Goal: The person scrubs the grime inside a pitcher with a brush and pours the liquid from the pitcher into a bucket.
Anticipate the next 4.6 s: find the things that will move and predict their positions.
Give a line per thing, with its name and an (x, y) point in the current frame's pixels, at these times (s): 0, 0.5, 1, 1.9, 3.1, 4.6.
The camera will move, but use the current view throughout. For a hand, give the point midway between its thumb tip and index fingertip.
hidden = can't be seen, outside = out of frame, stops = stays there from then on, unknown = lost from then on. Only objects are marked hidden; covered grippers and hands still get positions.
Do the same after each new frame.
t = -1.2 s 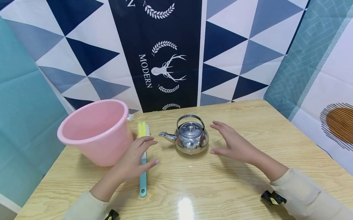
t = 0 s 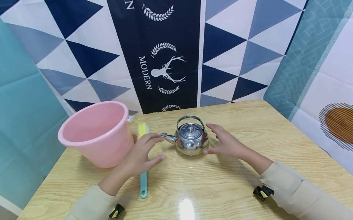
left hand: (170, 148) (175, 145) (180, 144) (188, 141) (197, 133) (196, 134)

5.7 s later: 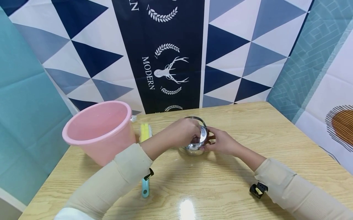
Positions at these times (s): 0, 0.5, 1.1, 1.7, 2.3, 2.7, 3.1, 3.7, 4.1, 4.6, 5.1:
round steel teapot lid: (197, 137) (197, 147) (189, 163) (180, 169) (174, 168) (173, 168) (173, 168) (170, 166) stops
left hand: (202, 139) (201, 150) (187, 162) (178, 167) (173, 165) (174, 166) (173, 165) (177, 164) (187, 160) (196, 151) (199, 146)

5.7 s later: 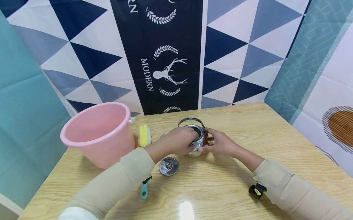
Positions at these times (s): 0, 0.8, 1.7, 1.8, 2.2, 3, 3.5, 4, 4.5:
perforated steel tea strainer: (197, 133) (199, 133) (197, 129) (198, 128) (198, 128) (192, 130) (192, 135) (193, 146) (195, 160)
left hand: (201, 143) (198, 142) (196, 136) (197, 136) (196, 135) (191, 137) (190, 144) (193, 158) (192, 171)

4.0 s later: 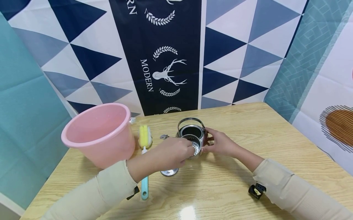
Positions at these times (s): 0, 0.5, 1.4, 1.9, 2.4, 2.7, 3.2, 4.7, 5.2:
perforated steel tea strainer: (193, 145) (195, 159) (197, 170) (198, 171) (198, 170) (197, 169) stops
yellow sponge brush with teal handle: (145, 152) (145, 152) (145, 152) (145, 152) (145, 152) (145, 152) (145, 152) (145, 152) (144, 162)
left hand: (193, 158) (192, 170) (194, 181) (195, 181) (194, 177) (194, 176) (190, 172) (155, 166) (151, 166)

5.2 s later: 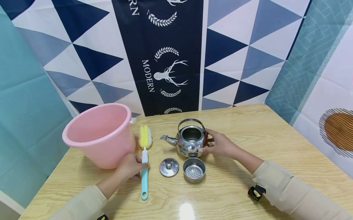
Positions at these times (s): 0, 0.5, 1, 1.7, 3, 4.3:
yellow sponge brush with teal handle: (145, 162) (141, 159) (140, 156) (148, 146) (159, 130) (179, 113)
left hand: (151, 166) (149, 164) (151, 159) (157, 148) (162, 134) (182, 117)

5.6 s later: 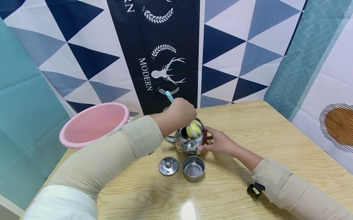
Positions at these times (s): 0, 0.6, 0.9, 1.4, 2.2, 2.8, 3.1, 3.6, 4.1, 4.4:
left hand: (191, 122) (186, 118) (187, 116) (192, 119) (190, 114) (193, 113) (195, 115) (193, 118) (188, 115) (190, 113)

